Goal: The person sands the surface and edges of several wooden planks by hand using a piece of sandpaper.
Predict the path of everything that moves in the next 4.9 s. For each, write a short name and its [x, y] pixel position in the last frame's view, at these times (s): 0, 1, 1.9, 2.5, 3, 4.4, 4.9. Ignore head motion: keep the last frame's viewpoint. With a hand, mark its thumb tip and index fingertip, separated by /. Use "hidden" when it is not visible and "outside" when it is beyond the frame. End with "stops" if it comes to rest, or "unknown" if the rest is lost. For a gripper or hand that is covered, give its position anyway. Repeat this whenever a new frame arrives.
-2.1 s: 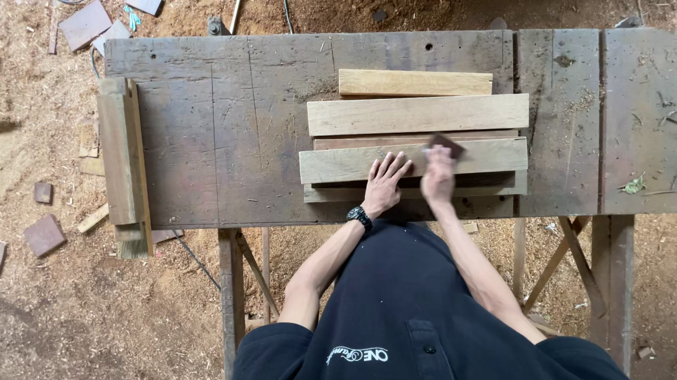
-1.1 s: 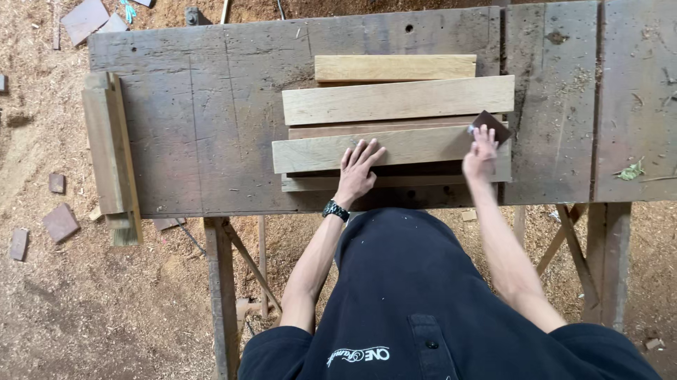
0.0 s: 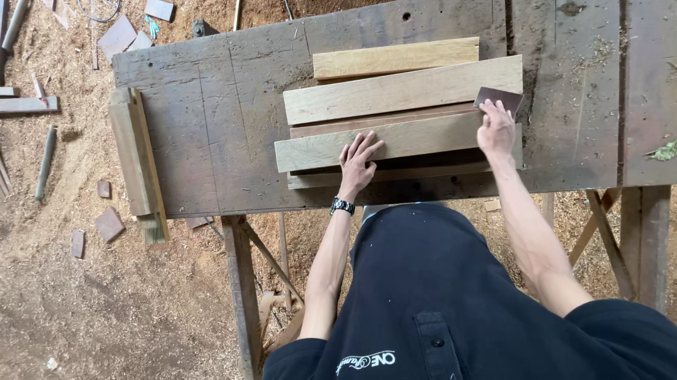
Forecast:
brown sandpaper piece: [498, 103] [400, 131] [486, 126] [499, 123] [487, 127] [438, 120] [453, 109]
right hand: [486, 115]/[477, 105] [403, 143]/[395, 135] [471, 139]/[463, 125] [482, 136]/[477, 124] [475, 141]/[464, 133] [443, 133]/[432, 124] [446, 125]/[436, 115]

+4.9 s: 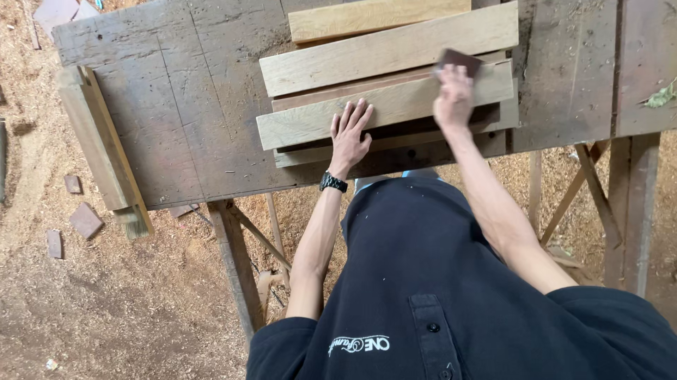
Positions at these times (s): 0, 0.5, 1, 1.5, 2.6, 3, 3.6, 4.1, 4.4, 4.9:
brown sandpaper piece: [458, 65] [458, 63] [455, 63] [491, 62] [441, 136] [439, 106] [460, 120] stops
long pale wooden plank: [385, 107] [386, 105] [388, 103] [384, 101] [386, 35] [332, 55] [396, 112] stops
left hand: [366, 137]/[370, 106] [362, 134]/[371, 106] [361, 132]/[370, 108] [366, 134]/[369, 105] [416, 55]/[353, 5] [358, 55]/[307, 59] [346, 121]/[349, 119] [361, 121]/[361, 121] [365, 121]/[364, 120] [362, 131]/[365, 128]
right hand: [449, 85]/[438, 74] [447, 76]/[437, 67] [441, 77]/[429, 70] [474, 79]/[461, 65] [429, 136]/[444, 101] [422, 127]/[434, 112] [455, 121]/[452, 98] [454, 120]/[451, 96] [451, 124]/[453, 102] [452, 123]/[456, 104]

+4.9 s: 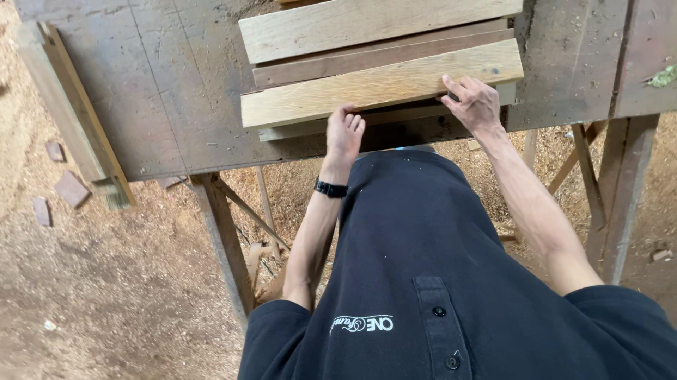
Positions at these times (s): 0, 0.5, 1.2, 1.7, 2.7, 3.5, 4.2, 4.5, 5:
brown sandpaper piece: [452, 95] [471, 86] [468, 49] [411, 33] [357, 57] [424, 75] [421, 79] [457, 56] [430, 59]
long pale wooden plank: [382, 85] [390, 82] [400, 84] [401, 80] [399, 77] [414, 84] stops
left hand: [348, 106]/[352, 103] [376, 118]/[365, 84] [335, 133]/[326, 109] [324, 146]/[319, 123] [342, 129]/[340, 92] [371, 68]/[366, 65] [335, 38]/[329, 47] [367, 97]/[367, 75] [381, 110]/[377, 83]
right hand: [442, 101]/[447, 80] [456, 72]/[465, 72] [448, 53]/[442, 48] [408, 55]/[400, 45] [369, 74]/[358, 69] [448, 54]/[438, 51] [444, 57]/[433, 65] [472, 43]/[463, 41] [429, 80]/[418, 71]

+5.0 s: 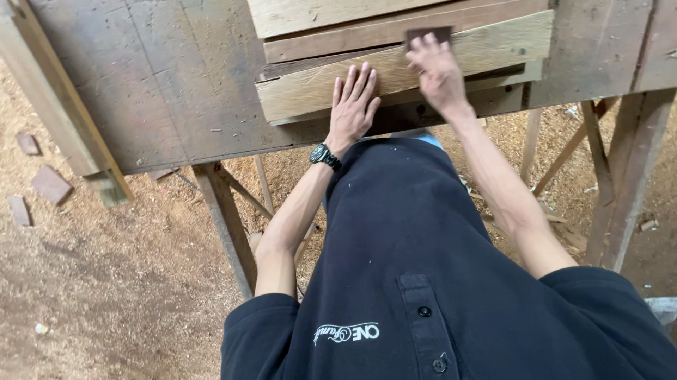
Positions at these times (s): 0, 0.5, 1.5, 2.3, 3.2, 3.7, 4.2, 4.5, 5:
brown sandpaper piece: [428, 40] [423, 44] [486, 35] [529, 14] [546, 9] [541, 18] [524, 16] [517, 8] outside
long pale wooden plank: [407, 68] [404, 67] [405, 72] [401, 72] [401, 67] [391, 69] [386, 65] [373, 63] [377, 58]
left hand: [378, 98]/[373, 69] [380, 96]/[376, 69] [380, 96]/[378, 70] [378, 97]/[377, 69] [371, 105]/[378, 65] [406, 87]/[408, 55] [461, 62]/[481, 40] [454, 58]/[473, 42] [448, 59]/[468, 41]
right hand: [428, 64]/[416, 55] [417, 64]/[410, 56] [469, 55]/[465, 47] [507, 29]/[501, 25] [526, 21]/[529, 8] [517, 26]/[515, 18] [496, 27]/[496, 16] [497, 35]/[497, 17] [507, 16]/[513, 6]

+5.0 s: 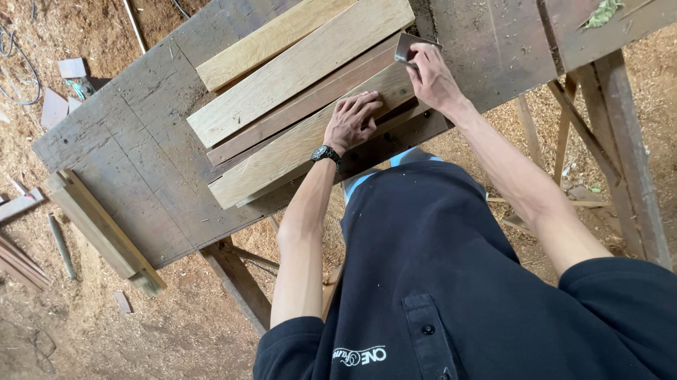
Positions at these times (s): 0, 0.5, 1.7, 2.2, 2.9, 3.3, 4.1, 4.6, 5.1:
brown sandpaper piece: [416, 50] [424, 75] [416, 55] [417, 59] [435, 77] [436, 79] [413, 54] stops
long pale wooden plank: [319, 133] [320, 134] [318, 134] [313, 137] [316, 136] [317, 137] [310, 141] stops
right hand: [409, 67]/[412, 57] [420, 94]/[410, 77] [407, 77]/[397, 63] [409, 82]/[400, 66] [424, 93]/[417, 77] [424, 95]/[424, 75] [403, 76]/[395, 62] stops

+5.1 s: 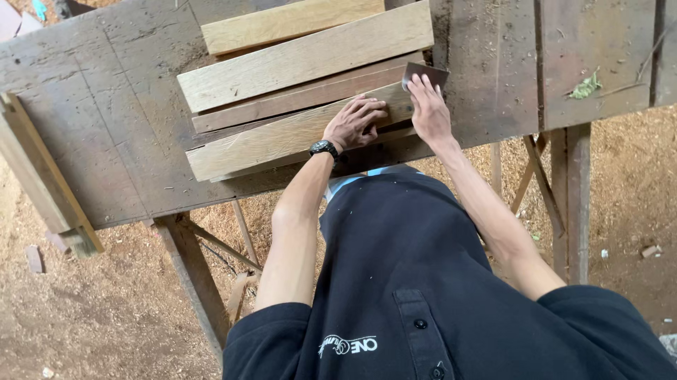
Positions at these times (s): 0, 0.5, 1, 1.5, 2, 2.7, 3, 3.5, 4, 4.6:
brown sandpaper piece: [425, 78] [421, 93] [426, 84] [423, 77] [426, 66] [413, 83] [409, 67] [404, 74] stops
right hand: [414, 92]/[410, 80] [414, 111]/[405, 96] [416, 99]/[410, 86] [416, 95]/[406, 84] [415, 86]/[408, 74] [401, 98]/[397, 85] [398, 89]/[393, 78] stops

